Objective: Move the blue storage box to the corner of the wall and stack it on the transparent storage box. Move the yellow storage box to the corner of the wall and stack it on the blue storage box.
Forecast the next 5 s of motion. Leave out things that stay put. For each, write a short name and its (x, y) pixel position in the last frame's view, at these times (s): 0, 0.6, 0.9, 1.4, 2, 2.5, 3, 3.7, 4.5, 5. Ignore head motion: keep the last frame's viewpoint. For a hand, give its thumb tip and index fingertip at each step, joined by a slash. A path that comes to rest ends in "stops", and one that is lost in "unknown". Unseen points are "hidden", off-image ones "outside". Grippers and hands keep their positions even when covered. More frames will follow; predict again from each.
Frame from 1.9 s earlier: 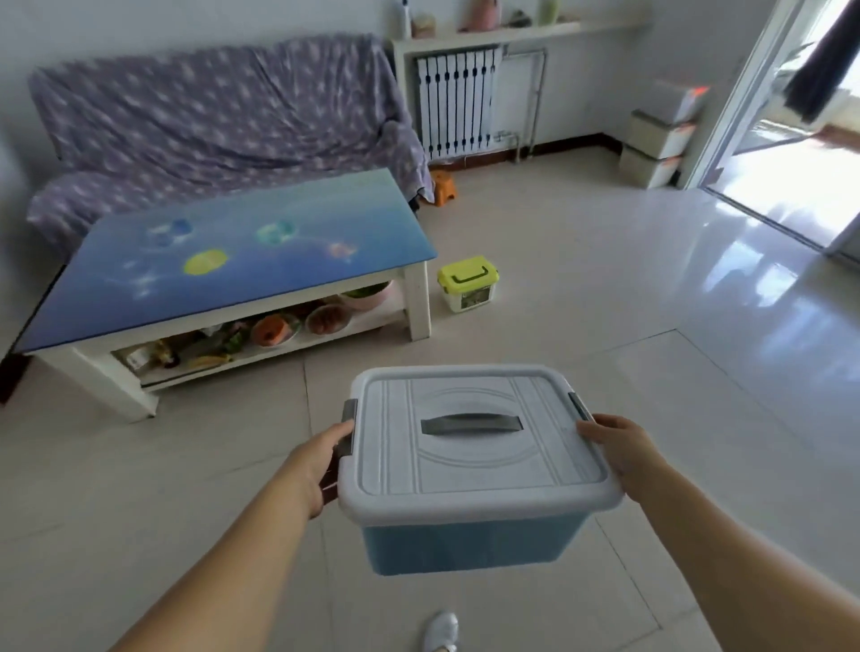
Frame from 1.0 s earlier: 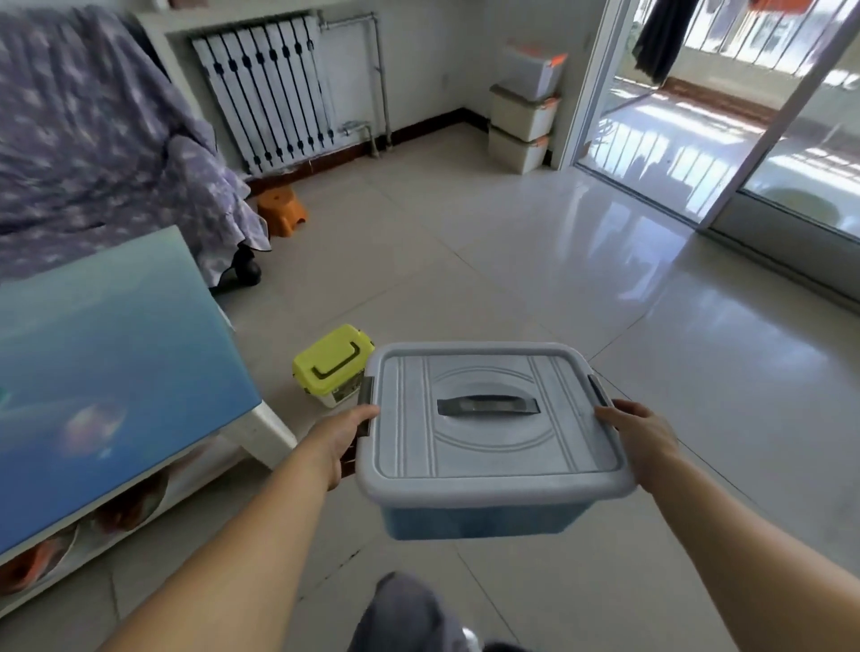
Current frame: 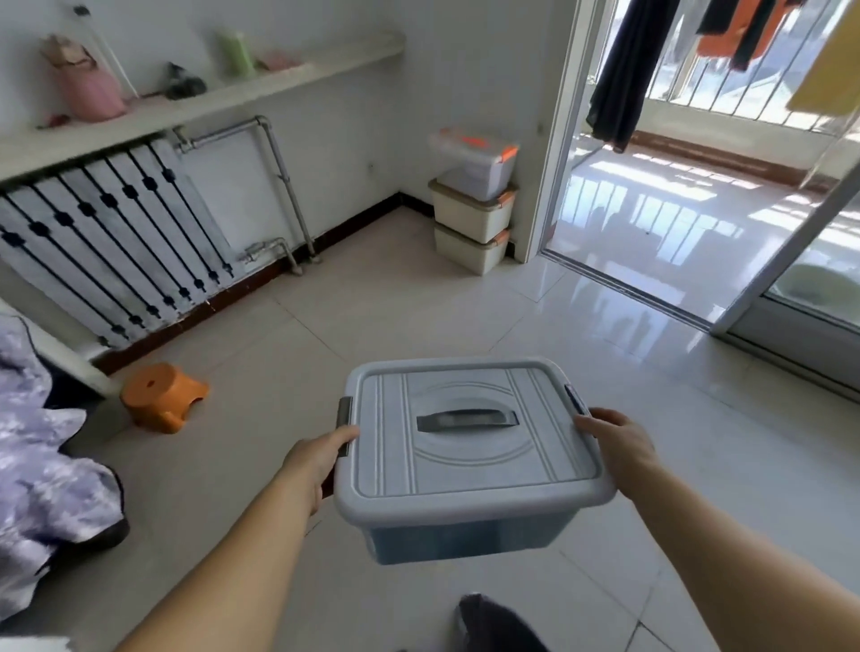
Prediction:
blue storage box with gray lid: (472, 456) (459, 256) (469, 190) (480, 115) (486, 122) (485, 126) (481, 116) stops
left hand: (363, 430)/(362, 447) (398, 213)/(394, 221) (414, 148)/(411, 151) (428, 83)/(424, 89) (439, 84)/(440, 87) (436, 90)/(438, 93) (427, 85)/(425, 90) (393, 157)/(394, 155) (310, 424)/(312, 423) outside
right hand: (575, 419)/(576, 410) (520, 202)/(526, 197) (521, 148)/(528, 144) (517, 80)/(529, 78) (508, 96)/(522, 100) (507, 103)/(519, 109) (502, 88)/(516, 88) (446, 142)/(444, 142) (302, 347)/(287, 351) (206, 553)/(197, 562)

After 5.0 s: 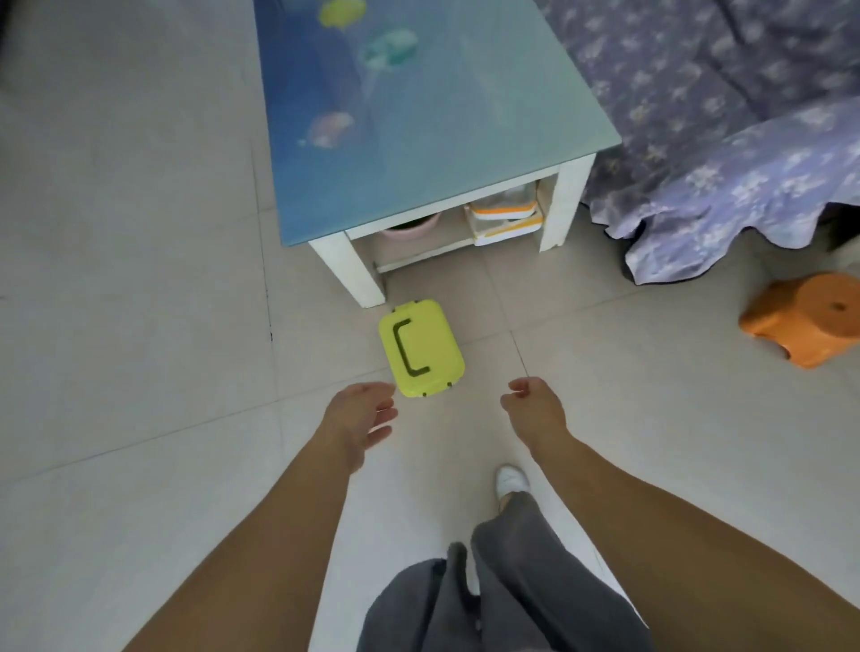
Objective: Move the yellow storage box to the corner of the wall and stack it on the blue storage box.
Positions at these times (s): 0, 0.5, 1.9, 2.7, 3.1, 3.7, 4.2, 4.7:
small storage box with yellow lid: (421, 348) (421, 348) (442, 369) outside outside hidden hidden hidden
left hand: (394, 389)/(392, 391) (391, 317)/(391, 317) (427, 337)/(414, 326) outside outside unknown
right hand: (505, 398)/(507, 383) (460, 360)/(464, 363) (466, 384)/(476, 410) outside outside unknown

